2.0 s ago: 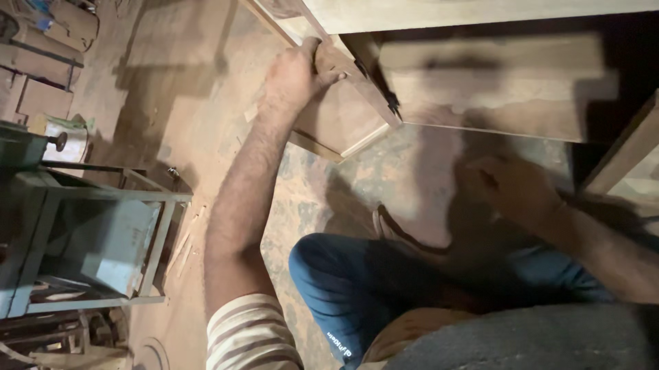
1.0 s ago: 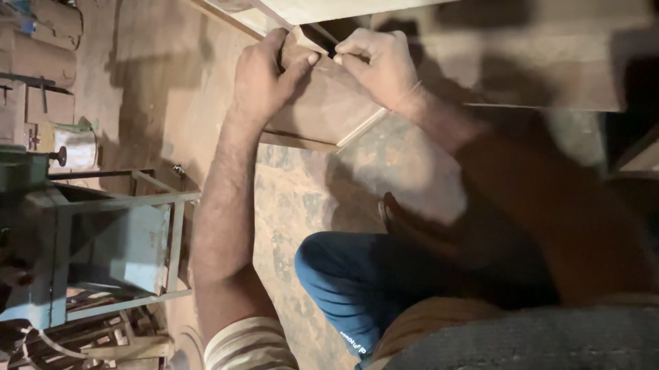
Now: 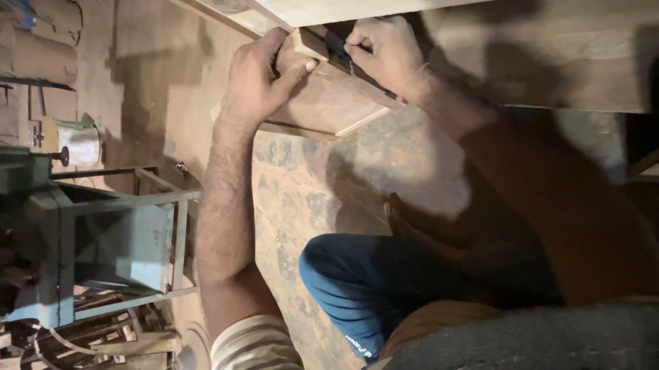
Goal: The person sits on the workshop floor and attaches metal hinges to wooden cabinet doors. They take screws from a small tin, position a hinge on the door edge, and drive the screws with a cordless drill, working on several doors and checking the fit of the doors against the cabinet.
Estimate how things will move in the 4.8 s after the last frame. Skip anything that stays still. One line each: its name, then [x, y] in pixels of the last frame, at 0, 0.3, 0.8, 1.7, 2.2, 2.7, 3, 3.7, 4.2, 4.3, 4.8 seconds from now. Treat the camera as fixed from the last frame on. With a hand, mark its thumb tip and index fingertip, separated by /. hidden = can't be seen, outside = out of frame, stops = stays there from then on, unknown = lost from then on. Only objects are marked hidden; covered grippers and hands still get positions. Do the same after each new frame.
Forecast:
wooden cabinet door with black hinges: [317, 90] [311, 81] [302, 71] [311, 73] [311, 75] [298, 64] stops
left hand: [314, 64]/[295, 40] [316, 72]/[283, 32] [320, 70]/[267, 39] [356, 57]/[318, 71] [353, 57]/[320, 73] [338, 43]/[306, 63] [331, 41]/[304, 63] stops
right hand: [346, 47]/[353, 41] [357, 74]/[361, 71] [361, 91]/[363, 74] [373, 98]/[381, 92] [390, 109]/[396, 103] [371, 107]/[379, 104] [365, 114]/[375, 112] [372, 109]/[378, 106] [374, 109]/[381, 107] [374, 108]/[381, 108] [370, 107]/[378, 104]

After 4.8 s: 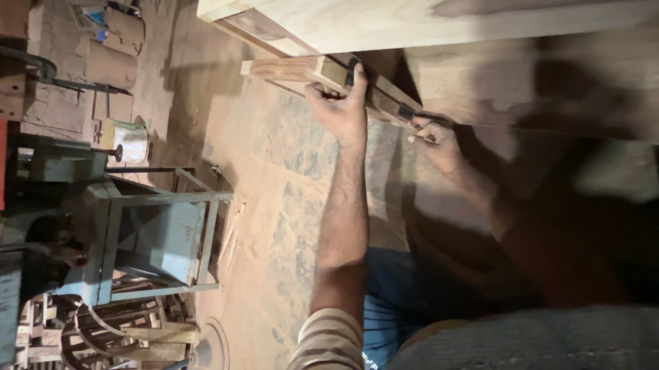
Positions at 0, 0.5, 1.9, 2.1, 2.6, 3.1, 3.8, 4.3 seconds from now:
right hand: [397, 130]/[405, 127] [399, 132]/[406, 130] [393, 131]/[402, 128] [405, 119]/[408, 113] [403, 129]/[405, 123] stops

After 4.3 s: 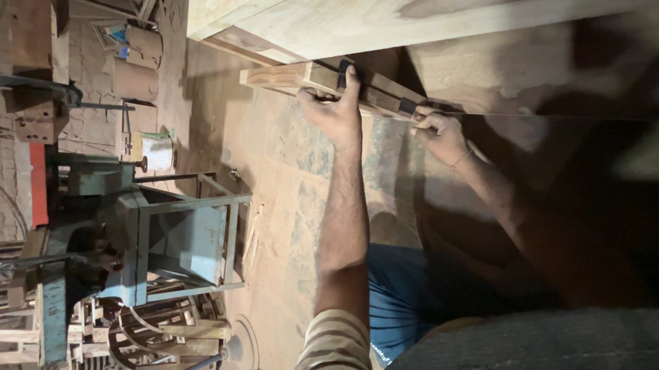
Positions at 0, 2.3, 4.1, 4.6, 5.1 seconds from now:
wooden cabinet door with black hinges: [323, 87] hidden [314, 71] [302, 71] [303, 70]
right hand: [400, 123]/[405, 118] outside unknown

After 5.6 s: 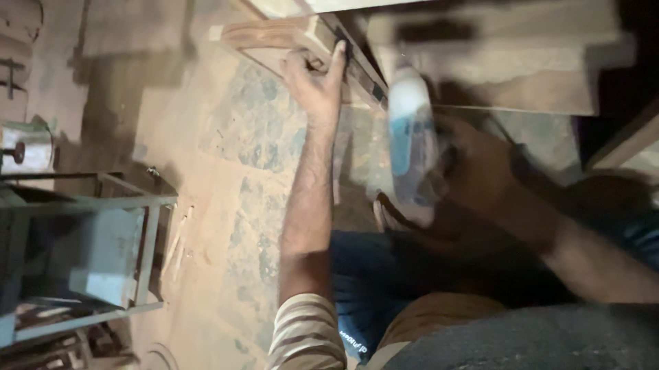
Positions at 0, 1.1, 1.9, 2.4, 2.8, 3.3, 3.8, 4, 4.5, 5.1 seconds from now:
blue Makita drill: [414, 139] [458, 85] [450, 77] [447, 79] [440, 81] [445, 75] [441, 76] [438, 79] [446, 80] [477, 70]
left hand: [343, 47]/[317, 62] [323, 58]/[308, 67] [322, 56]/[306, 67] [320, 59]/[305, 68] [322, 59]/[307, 67] [322, 57]/[306, 65] [320, 58]/[304, 67] [321, 59]/[305, 67] [323, 59]/[305, 68] [331, 55]/[304, 64]
right hand: [420, 161]/[427, 119] [448, 107]/[431, 91] [443, 101]/[429, 98] [442, 100]/[421, 94] [436, 101]/[407, 91] [438, 98]/[414, 88] [436, 99]/[414, 92] [434, 100]/[413, 94] [441, 103]/[424, 96] [469, 95]/[442, 82]

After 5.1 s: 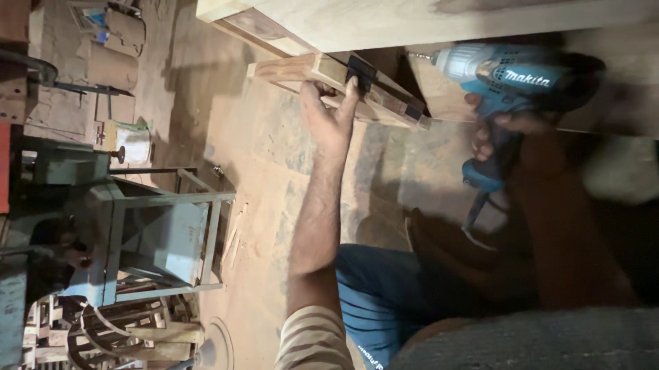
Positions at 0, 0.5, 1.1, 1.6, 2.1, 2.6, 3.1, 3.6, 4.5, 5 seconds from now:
blue Makita drill: [512, 92] [502, 94] [501, 97] [490, 100] [485, 102] [476, 102] [466, 102] stops
right hand: [498, 123]/[471, 105] [492, 124]/[463, 106] [487, 126]/[462, 110] [479, 129]/[457, 115] [474, 130]/[460, 125] [463, 126]/[449, 123] [453, 129]/[433, 118] [448, 132]/[426, 116] [449, 131]/[431, 120] [452, 129]/[431, 119]

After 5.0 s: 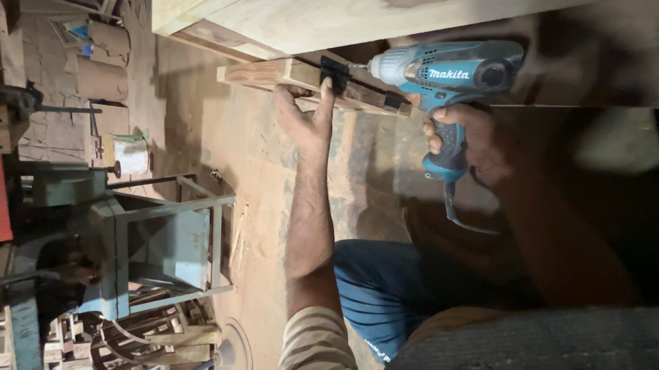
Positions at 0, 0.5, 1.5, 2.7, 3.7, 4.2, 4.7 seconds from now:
blue Makita drill: [448, 86] [443, 88] [439, 88] [445, 86] [427, 87] [472, 121] [479, 175]
left hand: [329, 81]/[303, 92] [329, 80]/[304, 93] [330, 80]/[304, 91] [331, 83]/[303, 90] [332, 80]/[306, 92] [335, 69]/[309, 81] [280, 84]/[254, 95]
right hand: [437, 116]/[416, 107] [435, 117]/[409, 102] [421, 121]/[410, 110] [429, 119]/[428, 109] [415, 120]/[404, 107] [462, 134]/[454, 137] [462, 162]/[454, 170]

